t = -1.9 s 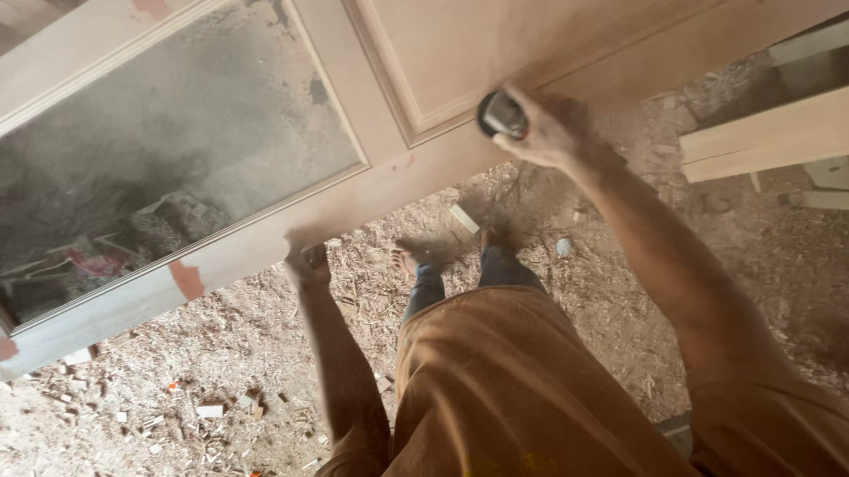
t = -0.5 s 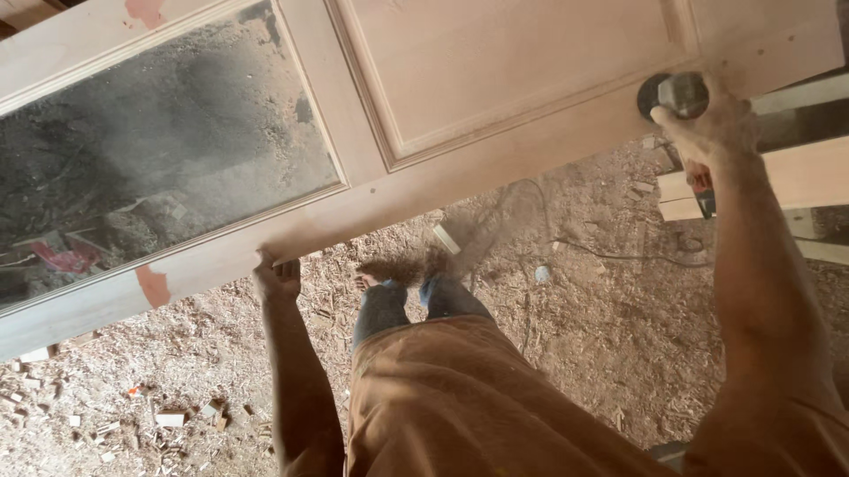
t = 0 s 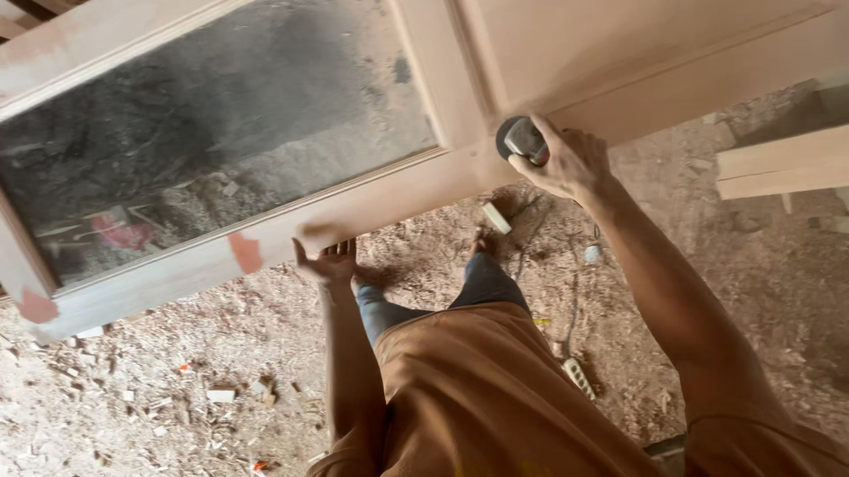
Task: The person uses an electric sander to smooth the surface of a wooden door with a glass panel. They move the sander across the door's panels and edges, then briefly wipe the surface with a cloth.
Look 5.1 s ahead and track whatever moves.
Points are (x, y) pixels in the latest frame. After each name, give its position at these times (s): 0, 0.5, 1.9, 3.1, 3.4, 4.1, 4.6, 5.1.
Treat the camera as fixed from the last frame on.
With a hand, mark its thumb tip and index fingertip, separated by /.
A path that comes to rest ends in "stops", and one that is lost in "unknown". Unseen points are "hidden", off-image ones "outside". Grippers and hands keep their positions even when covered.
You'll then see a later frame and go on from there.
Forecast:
corded electric disc sander: (529, 144) (321, 209) (463, 163) (194, 273) (249, 260) (530, 177) (381, 230) (203, 284)
left hand: (299, 234)/(322, 219) (143, 301)/(189, 276) (169, 274)/(191, 270) (136, 294)/(194, 276) (140, 290)/(184, 271) (159, 280)/(180, 270) (85, 293)/(120, 276) (27, 328)/(73, 309)
right hand: (515, 164)/(535, 114) (317, 231)/(322, 180) (450, 185)/(475, 147) (196, 291)/(193, 249) (247, 279)/(257, 239) (506, 193)/(545, 159) (374, 251)/(390, 208) (201, 302)/(205, 261)

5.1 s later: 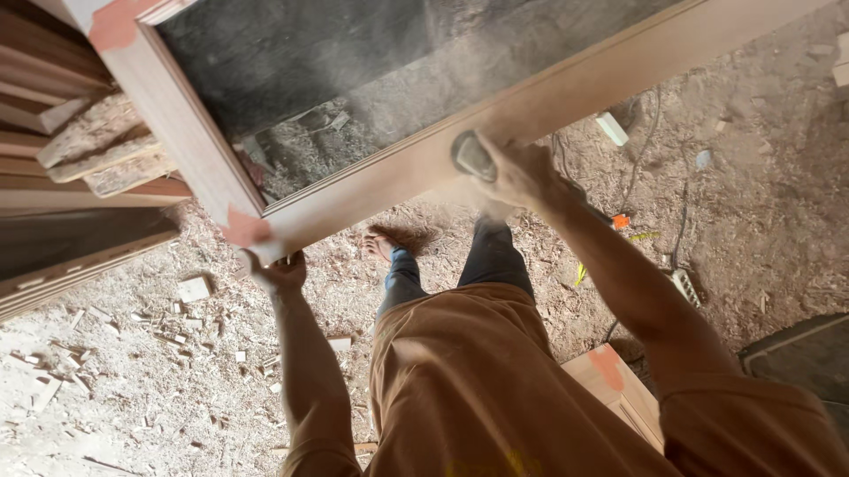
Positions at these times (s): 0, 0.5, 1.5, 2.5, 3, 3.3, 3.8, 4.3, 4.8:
corded electric disc sander: (478, 159) (449, 171) (432, 150) (234, 242) (390, 174) (503, 112) (518, 121) (310, 213) (241, 257)
left hand: (240, 250)/(266, 233) (252, 248)/(270, 235) (222, 287)/(253, 253) (221, 277)/(260, 250) (235, 244)/(249, 235) (245, 241)/(255, 241) (425, 236)/(421, 225) (379, 229)/(361, 226) (314, 259)/(306, 256)
right hand: (475, 180)/(479, 131) (451, 191)/(446, 150) (423, 168)/(439, 123) (238, 261)/(226, 214) (385, 195)/(396, 146) (488, 136)/(516, 84) (502, 131)/(530, 102) (300, 235)/(301, 185) (232, 283)/(213, 238)

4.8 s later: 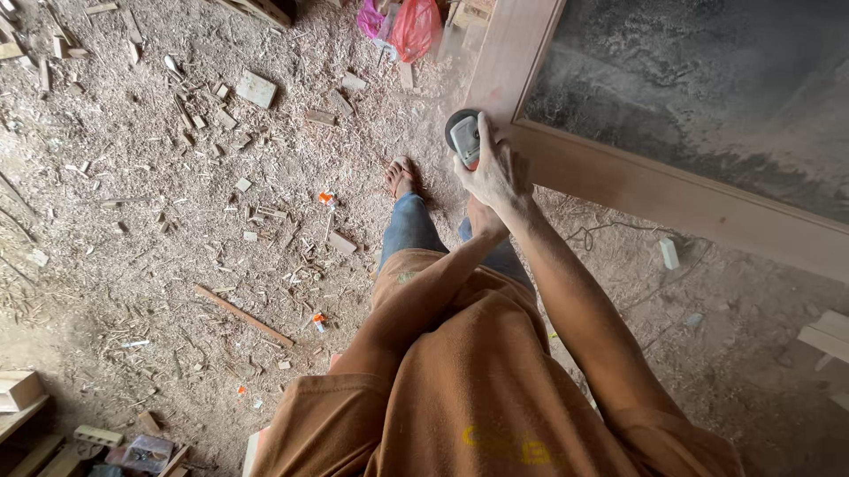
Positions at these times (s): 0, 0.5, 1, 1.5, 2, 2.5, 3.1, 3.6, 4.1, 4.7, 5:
corded electric disc sander: (467, 142) (491, 159) (511, 175) (653, 217) (551, 179) (666, 214) (755, 217) (530, 150) (474, 102) outside outside
left hand: (520, 196)/(499, 183) (531, 213)/(516, 199) (553, 228)/(540, 214) (676, 283)/(672, 263) (571, 241)/(565, 218) (664, 281)/(665, 259) (759, 286)/(763, 263) (578, 208)/(566, 186) (571, 132)/(552, 117) outside outside
right hand: (457, 161)/(486, 111) (479, 178)/(511, 133) (504, 193)/(536, 154) (639, 226)/(682, 210) (539, 192)/(576, 166) (661, 224)/(707, 209) (737, 220)/(779, 215) (522, 167)/(557, 122) (474, 126)/(476, 70) outside outside

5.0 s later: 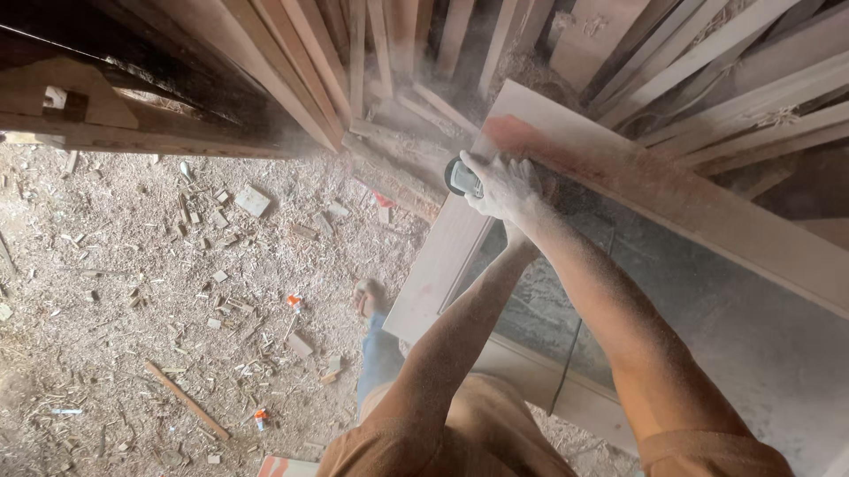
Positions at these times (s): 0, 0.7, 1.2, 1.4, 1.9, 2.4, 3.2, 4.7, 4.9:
corded electric disc sander: (466, 179) (510, 100) (448, 207) (424, 258) (421, 311) (465, 209) (514, 130) (513, 157) (535, 121)
left hand: (558, 197)/(536, 182) (585, 129)/(563, 112) (529, 224)/(509, 212) (505, 263)/(489, 259) (505, 296)/(494, 289) (557, 217)/(541, 214) (596, 156)/(578, 149) (597, 193)/(579, 181) (604, 170)/(592, 158)
right hand: (469, 200)/(465, 151) (503, 123)/(520, 71) (439, 227)/(442, 180) (418, 280)/(413, 237) (416, 337)/(404, 298) (460, 231)/(462, 188) (501, 142)/(517, 100) (507, 173)/(519, 133) (523, 133)/(547, 90)

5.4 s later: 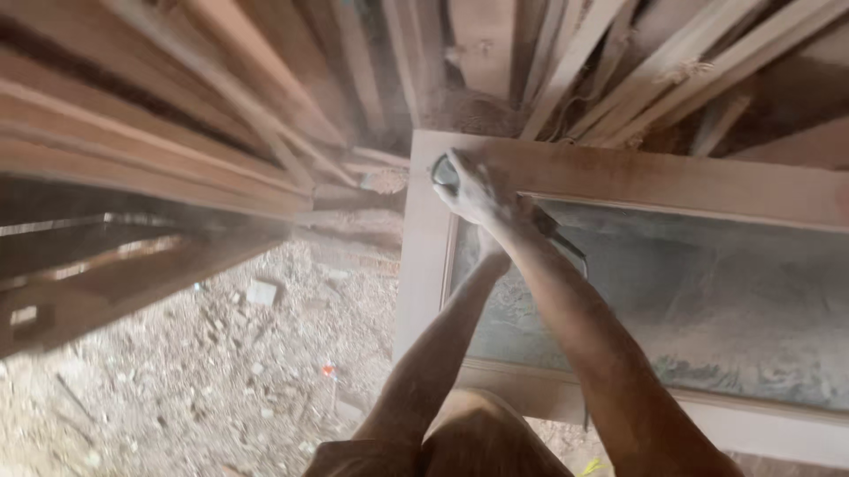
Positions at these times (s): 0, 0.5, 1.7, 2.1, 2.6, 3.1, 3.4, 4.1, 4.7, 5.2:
corded electric disc sander: (450, 175) (557, 182) (670, 178) (631, 162) (436, 139) (531, 154) (645, 170) (789, 198) outside (760, 198)
left hand: (532, 204)/(523, 201) (606, 234)/(595, 231) (737, 243)/(719, 246) (681, 233)/(662, 232) (500, 186)/(482, 169) (588, 172)/(573, 175) (702, 190)/(679, 199) (814, 208)/(782, 207) outside (781, 241)/(752, 232)
right hand: (439, 187)/(452, 150) (538, 188)/(576, 163) (664, 180)/(684, 163) (620, 162)/(654, 144) (429, 147)/(444, 125) (503, 146)/(529, 116) (613, 161)/(639, 131) (773, 177)/(801, 160) outside (754, 181)/(780, 164)

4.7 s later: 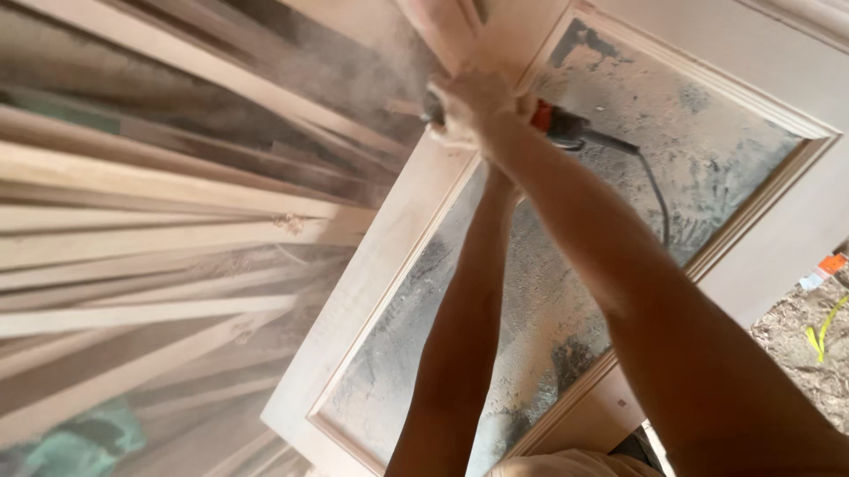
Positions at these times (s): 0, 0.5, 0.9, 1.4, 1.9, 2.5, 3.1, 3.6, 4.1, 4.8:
corded electric disc sander: (494, 113) (405, 228) (350, 327) (384, 296) (447, 167) (431, 151) (340, 345) (372, 277) (483, 97) outside
left hand: (521, 101)/(520, 109) (459, 222)/(454, 222) (370, 309)/(386, 313) (427, 274)/(432, 262) (535, 145)/(528, 139) (505, 133)/(489, 127) (400, 308)/(397, 303) (399, 249)/(398, 245) (548, 48)/(539, 53) outside
right hand: (439, 133)/(445, 103) (373, 246)/(376, 208) (316, 345)/(311, 318) (356, 317)/(346, 287) (440, 199)/(435, 148) (428, 176)/(431, 125) (316, 369)/(312, 346) (342, 301)/(331, 272) (447, 127)/(434, 83) outside

